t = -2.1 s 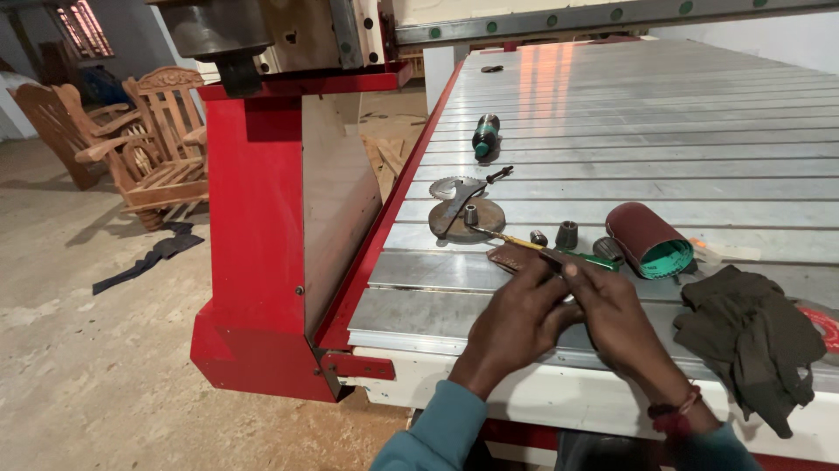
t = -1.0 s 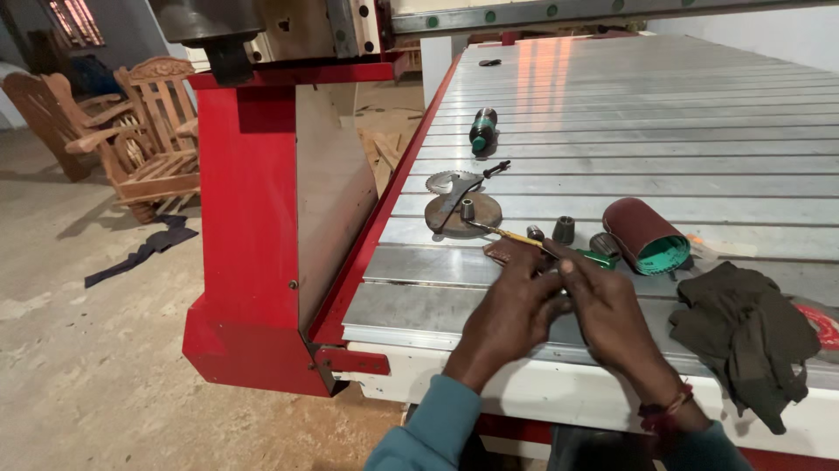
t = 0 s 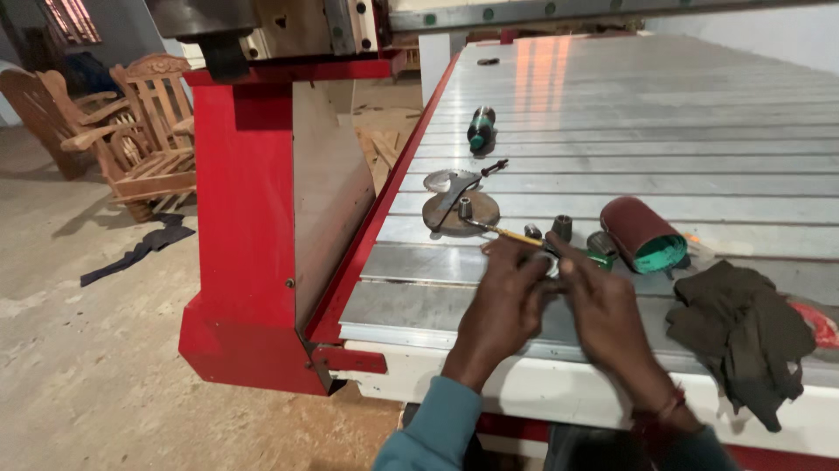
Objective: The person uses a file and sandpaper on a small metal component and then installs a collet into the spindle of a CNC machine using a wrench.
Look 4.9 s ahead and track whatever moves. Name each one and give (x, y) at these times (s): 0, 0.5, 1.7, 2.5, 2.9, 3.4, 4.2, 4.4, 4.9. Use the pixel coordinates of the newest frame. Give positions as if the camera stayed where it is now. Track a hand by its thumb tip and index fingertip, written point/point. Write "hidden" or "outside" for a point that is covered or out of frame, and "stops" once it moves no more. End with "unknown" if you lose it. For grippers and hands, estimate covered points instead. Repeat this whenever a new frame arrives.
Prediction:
round metal collet nut: (552, 271) (544, 268) (541, 258) (543, 273) (537, 267) (522, 272) (537, 273) (537, 277) (550, 281)
folded dark grey sandpaper: (556, 243) (551, 250) (585, 253) (548, 248) (544, 247) (527, 251) (539, 253) (539, 256) (542, 260)
left hand: (547, 284)/(548, 260) (534, 278)/(544, 253) (536, 280)/(540, 265) (550, 275)/(550, 263) (537, 274)/(536, 259) (526, 271)/(526, 252) (540, 278)/(543, 261) (545, 277)/(546, 260) (557, 297)/(553, 284)
right hand: (563, 267)/(556, 243) (562, 273)/(554, 242) (615, 241)/(587, 239) (550, 271)/(541, 236) (544, 272)/(537, 237) (534, 280)/(529, 241) (548, 275)/(537, 244) (550, 276)/(542, 243) (557, 259)/(538, 265)

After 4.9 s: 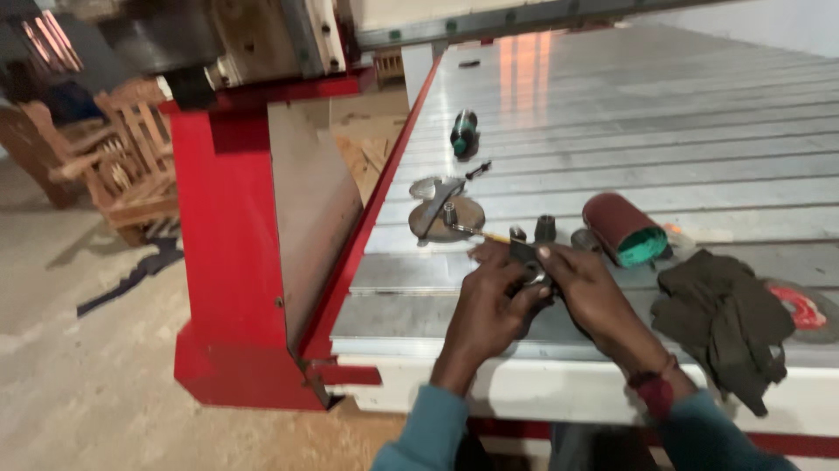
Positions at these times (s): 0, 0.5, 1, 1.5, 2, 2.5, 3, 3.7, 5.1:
round metal collet nut: (534, 275) (502, 248) (524, 255) (623, 282) (665, 306) (635, 319) (608, 331) (582, 329) (565, 318)
folded dark grey sandpaper: (526, 254) (548, 286) stops
dark olive cloth rag: (724, 322) (724, 322) (724, 322) (724, 298) (715, 290) (661, 308) (730, 332) (657, 305) (688, 287)
left hand: (541, 290)/(536, 278) (477, 244)/(505, 245) (520, 267)/(518, 251) (627, 298)/(619, 278) (661, 321)/(660, 305) (655, 323)/(657, 333) (578, 323)/(612, 327) (543, 315)/(590, 310) (531, 313)/(579, 325)
right hand: (540, 252)/(523, 259) (579, 252)/(576, 235) (665, 267)/(703, 228) (703, 284)/(731, 239) (689, 291)/(679, 247) (643, 283)/(640, 274) (642, 299)/(605, 291) (650, 264)/(640, 268) (644, 246)/(627, 255)

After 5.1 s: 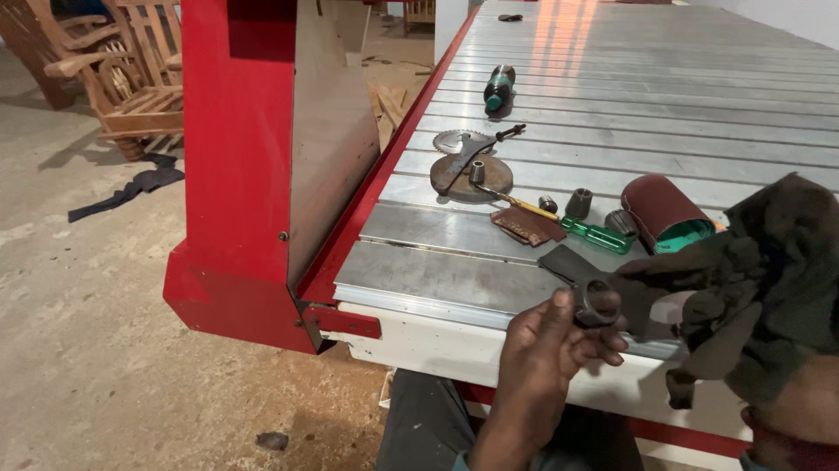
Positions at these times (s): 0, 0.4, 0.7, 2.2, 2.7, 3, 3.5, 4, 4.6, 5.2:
round metal collet nut: (598, 301) (612, 320) (620, 331) (433, 218) (392, 201) (390, 202) (382, 204) (447, 186) (322, 82) (226, 12)
dark olive cloth rag: (754, 281) (628, 335) (653, 318) hidden hidden hidden hidden hidden hidden hidden
left hand: (561, 291)/(610, 309) (592, 334)/(622, 337) (585, 307)/(621, 320) (401, 222)/(423, 219) (383, 205)/(389, 213) (368, 208)/(391, 193) (357, 212)/(373, 196) (390, 209)/(402, 207) (242, 144)/(240, 134) (234, 162)/(232, 152)
right hand: (699, 231)/(675, 240) (640, 296)/(647, 289) (673, 245)/(664, 247) (436, 226)/(433, 194) (389, 240)/(398, 176) (392, 238)/(419, 170) (383, 234)/(401, 178) (473, 183)/(448, 180) (337, 97)/(329, 79) (246, 20)/(240, 6)

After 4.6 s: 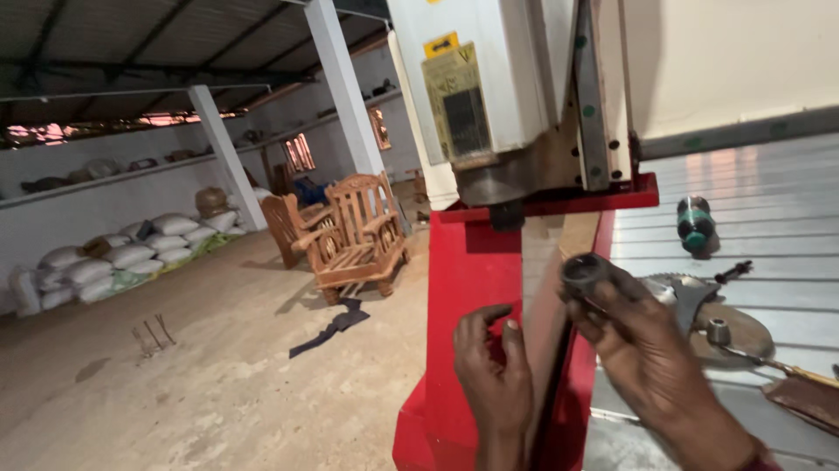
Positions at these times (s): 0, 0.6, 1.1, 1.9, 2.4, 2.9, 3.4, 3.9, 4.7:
round metal collet nut: (585, 275) (514, 234) (515, 236) (522, 233) (524, 231) (517, 236) (516, 235) (534, 244) (671, 364)
green-handled screwdriver: (815, 377) (815, 377) (815, 377) (815, 377) (815, 377) (815, 377) (815, 377) (815, 377) outside
black threaded spindle shaft: (506, 216) (506, 216) (506, 214) (515, 210) (517, 210) (514, 209) (518, 209) (514, 224) (530, 221)
left hand: (508, 328)/(503, 317) (491, 339)/(489, 330) (490, 216)/(478, 176) (504, 215)/(491, 184) (507, 212)/(496, 187) (500, 212)/(499, 190) (499, 217)/(495, 187) (513, 231)/(483, 202) (499, 231)/(489, 214)
right hand: (606, 290)/(588, 270) (535, 240)/(522, 227) (532, 244)/(520, 223) (535, 243)/(526, 223) (538, 240)/(526, 225) (546, 243)/(531, 240) (542, 243)/(527, 238) (543, 255)/(534, 235) (749, 371)/(744, 360)

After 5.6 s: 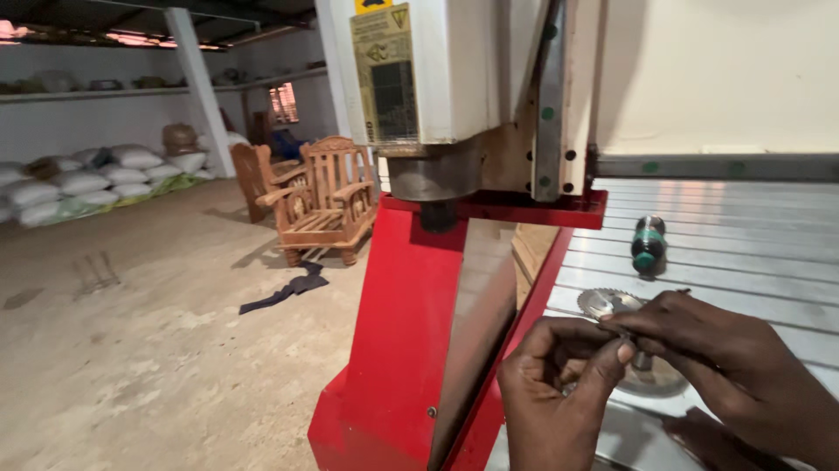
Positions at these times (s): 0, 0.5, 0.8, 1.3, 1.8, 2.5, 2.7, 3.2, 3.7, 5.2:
green-handled screwdriver: (682, 340) (629, 318) (537, 220) (589, 222) (586, 192) (508, 210) (506, 211) stops
black threaded spindle shaft: (438, 216) (438, 216) (438, 216) (447, 234) (464, 221) (447, 226) (447, 224) stops
left hand: (623, 341)/(610, 331) (581, 301)/(586, 305) (446, 274)/(455, 259) (445, 245)/(440, 225) (426, 231)/(453, 214) (403, 238)/(439, 225) stops
right hand: (661, 352)/(618, 316) (641, 322)/(594, 294) (567, 229)/(537, 201) (526, 239)/(508, 226) (515, 224)/(485, 198) (510, 231)/(489, 207) (507, 230)/(492, 210) (507, 232)/(493, 217) stops

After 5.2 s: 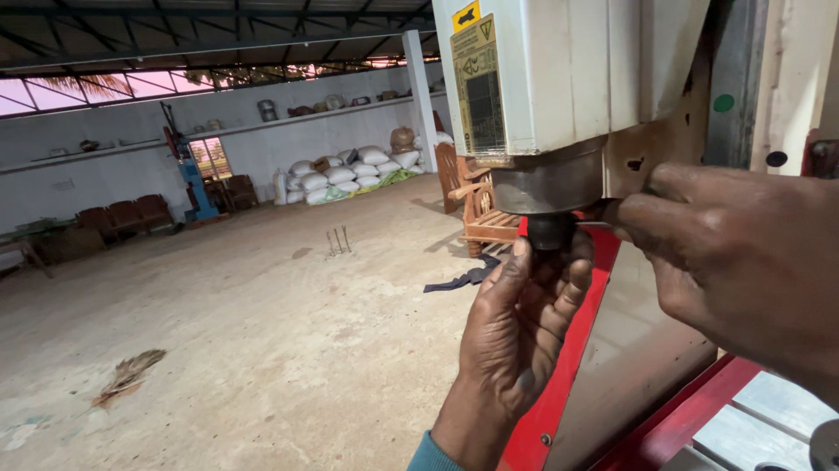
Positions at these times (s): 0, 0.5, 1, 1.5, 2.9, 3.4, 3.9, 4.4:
green-handled screwdriver: (600, 224) (608, 218) outside outside outside outside outside outside
left hand: (517, 241)/(553, 230) (528, 241)/(560, 229) (524, 243)/(557, 228) (532, 245)/(551, 228) (547, 243)/(543, 223) (551, 238)/(556, 222) (545, 241)/(554, 216) (523, 233)/(549, 216)
right hand: (644, 242)/(635, 230) (625, 233)/(616, 205) (648, 235)/(648, 213) (653, 233)/(646, 212) (656, 231)/(654, 218) (650, 234)/(655, 216) (657, 232)/(654, 214) (648, 239)/(642, 219)

